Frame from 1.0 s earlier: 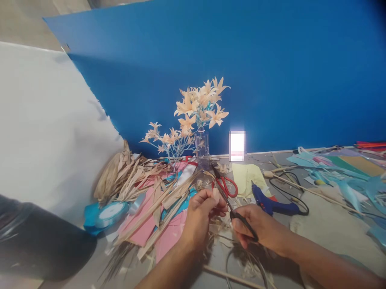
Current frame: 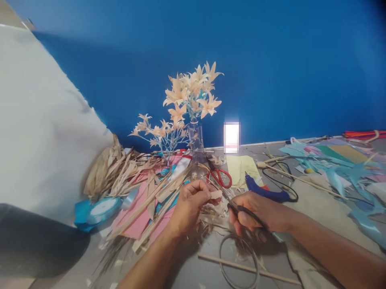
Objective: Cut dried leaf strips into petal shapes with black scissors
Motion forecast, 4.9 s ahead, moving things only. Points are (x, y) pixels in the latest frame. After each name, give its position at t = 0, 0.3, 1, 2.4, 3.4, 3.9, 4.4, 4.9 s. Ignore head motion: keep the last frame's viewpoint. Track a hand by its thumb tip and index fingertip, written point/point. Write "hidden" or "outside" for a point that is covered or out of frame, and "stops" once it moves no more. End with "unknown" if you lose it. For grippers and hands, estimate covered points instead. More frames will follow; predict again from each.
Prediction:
black scissors: (232, 205) (233, 205) (236, 208) (237, 206) (244, 184) (223, 204) stops
small dried leaf piece: (215, 194) (213, 196) (212, 197) (211, 195) (229, 200) (210, 183) stops
left hand: (212, 195)/(209, 199) (212, 196)/(206, 203) (213, 197)/(205, 202) (211, 190)/(205, 196) (232, 203)/(226, 208) (217, 190)/(213, 198) stops
right hand: (237, 220)/(238, 228) (239, 218)/(244, 232) (238, 227)/(255, 233) (235, 222)/(251, 229) (232, 198)/(234, 193) (221, 215)/(228, 235) (221, 218)/(235, 236) (219, 218)/(234, 234)

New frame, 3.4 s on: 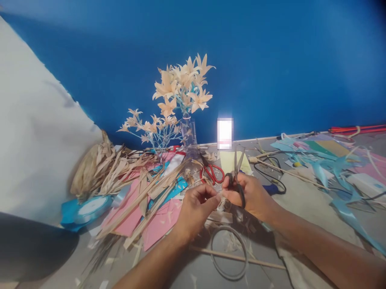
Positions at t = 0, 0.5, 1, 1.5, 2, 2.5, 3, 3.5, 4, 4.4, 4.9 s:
black scissors: (235, 179) (214, 199) (214, 200) (214, 202) (214, 201) (214, 200) (234, 176) (233, 183) (234, 172) stops
small dried leaf piece: (220, 195) (202, 179) (201, 179) (202, 181) (201, 180) (200, 179) (209, 188) (218, 198) (218, 187) (221, 191) (224, 192)
left hand: (223, 197)/(217, 203) (208, 185)/(204, 193) (206, 184)/(201, 192) (206, 184)/(202, 192) (205, 184)/(201, 192) (204, 183)/(201, 191) (206, 194)/(212, 196) (214, 190)/(212, 197) (214, 188)/(209, 195) (222, 193)/(218, 195) (224, 196)/(220, 195)
right hand: (223, 193)/(225, 188) (212, 210)/(219, 228) (211, 212)/(225, 229) (210, 212)/(224, 228) (210, 214)/(225, 228) (208, 213)/(224, 226) (224, 196)/(224, 191) (221, 203)/(224, 196) (223, 195)/(223, 184) (221, 194)/(223, 187) (223, 191)/(225, 184)

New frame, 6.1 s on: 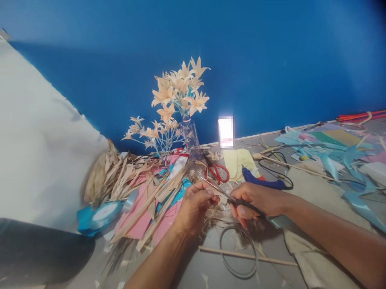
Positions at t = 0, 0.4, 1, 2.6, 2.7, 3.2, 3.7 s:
black scissors: (231, 199) (232, 202) (236, 174) (274, 136) (274, 138) (307, 111) (355, 61)
small dried leaf piece: (215, 195) (215, 195) (222, 192) (219, 162) (220, 158) hidden hidden
left hand: (215, 192)/(213, 195) (214, 193)/(212, 193) (219, 191)/(216, 194) (222, 165)/(219, 168) (219, 155)/(219, 160) (231, 153)/(230, 155) (252, 150)/(249, 155)
right hand: (234, 215)/(242, 223) (234, 219)/(250, 224) (226, 200)/(227, 187) (259, 143)/(260, 149) (260, 146)/(261, 150) (281, 115)/(284, 125) (321, 49)/(301, 88)

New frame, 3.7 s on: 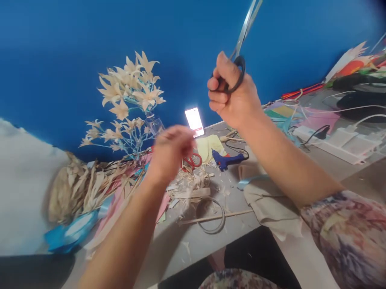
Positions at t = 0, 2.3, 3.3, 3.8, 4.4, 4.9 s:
black scissors: (236, 55) (249, 88) (195, 152) (192, 162) (195, 165) (195, 167)
dried leaf strip: (194, 193) (194, 193) (187, 170) (191, 171) hidden hidden
left hand: (195, 131)/(194, 136) (177, 197)/(180, 199) (158, 166)/(159, 175) (188, 175)/(186, 187) (187, 185)/(184, 197) (190, 185)/(190, 198)
right hand: (214, 46)/(215, 76) (232, 99)/(237, 102) (189, 169)/(192, 164) (191, 173)/(193, 169) (196, 174)/(195, 171) (195, 176)/(193, 172)

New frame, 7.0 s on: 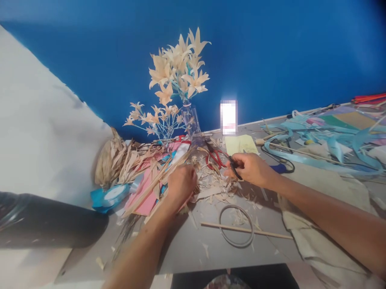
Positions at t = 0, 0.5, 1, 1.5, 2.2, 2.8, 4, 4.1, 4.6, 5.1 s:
black scissors: (231, 162) (227, 170) (220, 182) (220, 185) (221, 186) (228, 163) (226, 174) (226, 172) (228, 171) (228, 169)
dried leaf strip: hidden hidden (194, 161) (198, 167) (199, 167) (208, 174) hidden hidden hidden hidden
left hand: (193, 173)/(194, 177) (194, 173)/(195, 179) (199, 165)/(193, 166) (203, 169)/(199, 174) (203, 170)/(199, 174) (212, 175)/(208, 177) (212, 185)/(217, 187) (211, 183)/(217, 182) (207, 177)/(214, 178) (206, 174)/(211, 175)
right hand: (225, 172)/(230, 170) (222, 182)/(235, 180) (214, 196)/(226, 199) (215, 198)/(229, 205) (216, 197)/(232, 204) (216, 186)/(219, 176) (227, 189)/(226, 184) (228, 189)/(225, 184) (228, 186)/(226, 182) (228, 184)/(229, 180)

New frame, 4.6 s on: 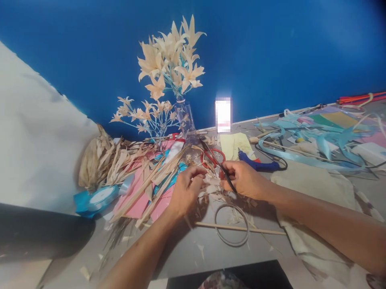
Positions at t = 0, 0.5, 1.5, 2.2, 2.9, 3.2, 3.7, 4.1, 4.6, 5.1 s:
black scissors: (223, 169) (224, 168) (219, 197) (228, 159) (230, 159) (229, 162) (228, 165) (230, 158) (228, 161) (215, 169)
dried leaf strip: hidden hidden (212, 178) (217, 177) (219, 180) (218, 186) (217, 184) (212, 174) (209, 173) (200, 166)
left hand: (202, 177)/(209, 177) (201, 173)/(206, 175) (210, 175)/(214, 183) (220, 182)/(217, 191) (220, 185)/(219, 187) (222, 188)/(217, 192) (217, 183)/(213, 189) (218, 179)/(212, 179) (216, 179)/(211, 181) (207, 171)/(205, 177)
right hand: (223, 185)/(221, 181) (224, 183)/(225, 179) (226, 178)/(226, 186) (218, 182)/(219, 174) (221, 180)/(222, 174) (218, 185)/(222, 179) (215, 185)/(220, 179) (217, 174)/(219, 170) (214, 181)/(220, 174) (210, 181)/(215, 187)

